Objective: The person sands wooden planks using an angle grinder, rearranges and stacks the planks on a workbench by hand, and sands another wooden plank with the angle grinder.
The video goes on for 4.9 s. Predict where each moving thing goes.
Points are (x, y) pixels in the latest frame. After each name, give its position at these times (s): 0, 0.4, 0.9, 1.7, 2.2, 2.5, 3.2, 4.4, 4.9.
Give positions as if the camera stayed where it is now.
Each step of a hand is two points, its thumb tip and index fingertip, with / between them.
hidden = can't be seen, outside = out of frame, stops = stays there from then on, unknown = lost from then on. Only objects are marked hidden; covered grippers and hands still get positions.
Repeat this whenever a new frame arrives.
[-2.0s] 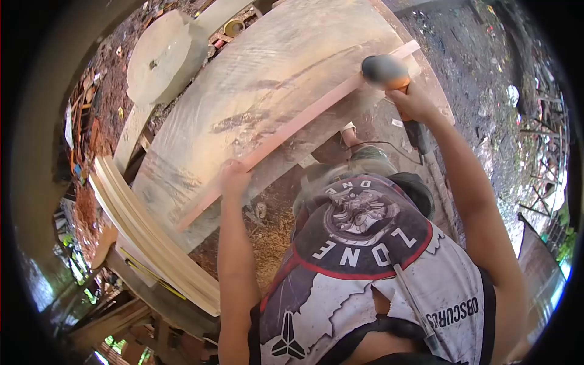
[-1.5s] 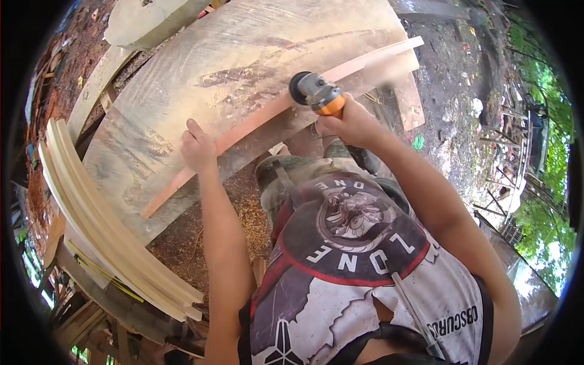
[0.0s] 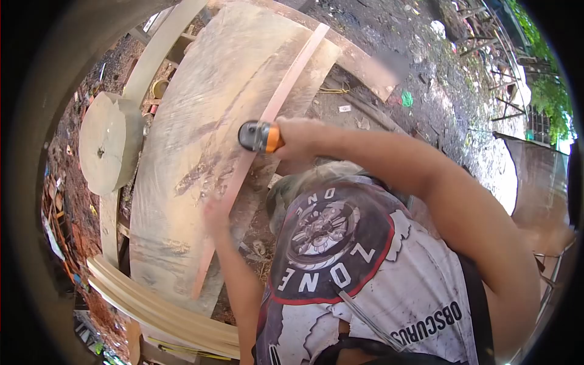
orange and grey angle grinder: (270, 138) (317, 58) (340, 29) (346, 31) (287, 120) (262, 135) (223, 195) (303, 48) (321, 20)
long pinkish wooden plank: (256, 140) (263, 130) (268, 119) (266, 119) (235, 172) (235, 162) (235, 151) (260, 108) (267, 95)
left hand: (219, 200)/(211, 201) (248, 186)/(232, 189) (248, 190)/(232, 191) (249, 188)/(232, 190) (198, 234)/(195, 240) (191, 253)/(185, 258) (188, 246)/(192, 250) (260, 125)/(240, 129) (260, 124)/(242, 129)
right hand: (280, 156)/(285, 135) (317, 74)/(318, 69) (336, 40)/(342, 40) (343, 41)/(346, 43) (283, 132)/(283, 125) (261, 150)/(263, 144) (229, 206)/(231, 188) (305, 58)/(306, 54) (322, 29)/(322, 27)

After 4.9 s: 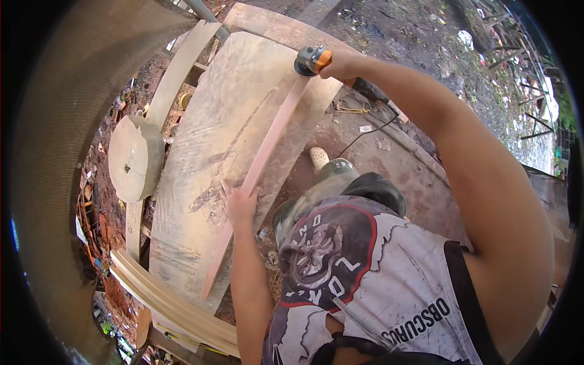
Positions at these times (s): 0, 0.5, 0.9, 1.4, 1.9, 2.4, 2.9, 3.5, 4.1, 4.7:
orange and grey angle grinder: (324, 62) (318, 80) (340, 55) (304, 121) (240, 262) (221, 299) (234, 264) (245, 251) (212, 309) (210, 312)
long pinkish wooden plank: (266, 151) (261, 149) (262, 157) (262, 168) (259, 178) stops
left hand: (255, 189)/(239, 190) (256, 202)/(239, 199) (239, 226)/(227, 228) (249, 214)/(243, 216) (203, 295)/(205, 292) (206, 297)/(207, 288) (206, 303)/(207, 297) (242, 260)/(262, 250) (208, 315)/(218, 306) (207, 319)/(216, 308)
right hand: (323, 77)/(325, 70) (317, 98)/(320, 87) (336, 69)/(337, 66) (299, 133)/(303, 130) (243, 270)/(245, 263) (227, 309)/(225, 293) (238, 276)/(239, 262) (252, 260)/(253, 251) (220, 315)/(220, 303) (218, 318)/(218, 309)

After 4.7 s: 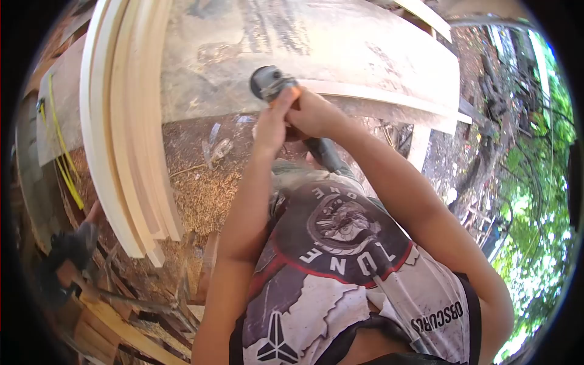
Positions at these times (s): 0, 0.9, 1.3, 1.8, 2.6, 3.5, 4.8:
orange and grey angle grinder: (287, 93) (389, 105) (351, 105) (294, 100) (388, 111) (463, 151) (447, 123)
left hand: (292, 91)/(302, 101) (398, 104)/(396, 114) (359, 106)/(358, 116) (294, 96)/(305, 101) (395, 114)/(386, 133) (377, 111)/(371, 101) (378, 78)/(363, 83)
right hand: (285, 112)/(285, 105) (383, 118)/(380, 115) (352, 114)/(351, 110) (293, 115)/(307, 109) (380, 123)/(379, 118) (462, 146)/(458, 145) (442, 127)/(438, 124)

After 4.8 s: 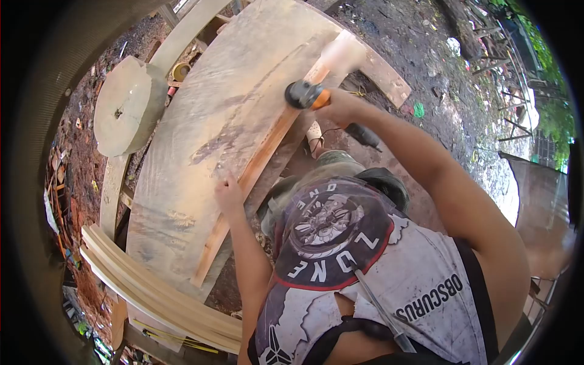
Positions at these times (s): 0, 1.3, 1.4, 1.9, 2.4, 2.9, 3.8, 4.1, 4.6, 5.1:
orange and grey angle grinder: (318, 99) (291, 124) (280, 139) (263, 178) (321, 102) (289, 152) (376, 43) (368, 52) (312, 132) (325, 115)
long pinkish wooden plank: (273, 139) (271, 145) (268, 146) stops
left hand: (229, 172)/(232, 184) (212, 177)/(222, 182) (221, 178)/(234, 186) (246, 185)/(264, 173) (310, 97)/(321, 97) (294, 141)/(298, 142) (390, 43)/(383, 52) (385, 55)/(380, 62) (330, 126)/(328, 128) (341, 110)/(338, 112)
right hand: (316, 119)/(315, 111) (292, 141)/(298, 132) (284, 157)/(290, 148) (281, 196)/(275, 189) (331, 114)/(321, 109) (305, 159)/(298, 152) (383, 54)/(376, 58) (373, 64)/(368, 68) (326, 144)/(322, 137) (338, 127)/(332, 123)

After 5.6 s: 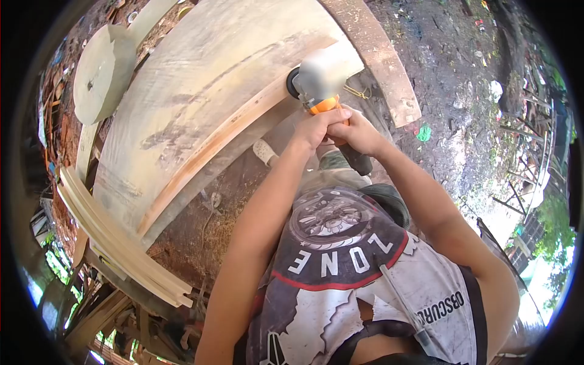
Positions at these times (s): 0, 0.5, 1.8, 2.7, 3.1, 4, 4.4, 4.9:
orange and grey angle grinder: (324, 106) (374, 78) (250, 154) (232, 172) (301, 118) (206, 183) (197, 191) (272, 127)
left hand: (346, 108)/(345, 113) (391, 89)/(383, 90) (268, 156)/(273, 153) (248, 171)/(253, 170) (319, 122)/(322, 123) (214, 184)/(222, 175) (201, 190)/(208, 182) (284, 130)/(292, 127)
right hand: (328, 127)/(327, 122) (369, 101)/(363, 99) (258, 176)/(259, 169) (242, 191)/(246, 179) (307, 141)/(304, 134) (212, 201)/(221, 182) (207, 208)/(214, 187) (280, 152)/(284, 143)

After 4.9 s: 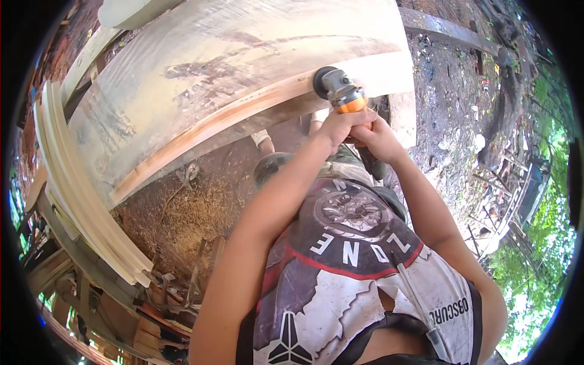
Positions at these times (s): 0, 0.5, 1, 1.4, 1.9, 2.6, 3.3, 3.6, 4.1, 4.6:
orange and grey angle grinder: (350, 105) (320, 102) (211, 143) (224, 147) (295, 118) (368, 91) (191, 161) (182, 164) (253, 135) (311, 114)
left hand: (369, 112)/(368, 113) (338, 111)/(332, 105) (222, 145)/(225, 139) (233, 151)/(235, 139) (311, 126)/(310, 124) (381, 103)/(372, 102) (200, 166)/(215, 163) (187, 166)/(205, 166) (262, 143)/(271, 151) (325, 122)/(324, 131)
right hand: (351, 130)/(349, 124) (323, 122)/(324, 116) (216, 161)/(228, 142) (226, 165)/(238, 145) (289, 137)/(294, 118) (360, 106)/(362, 92) (191, 178)/(202, 161) (188, 179)/(197, 161) (244, 155)/(259, 133) (302, 134)/(315, 113)

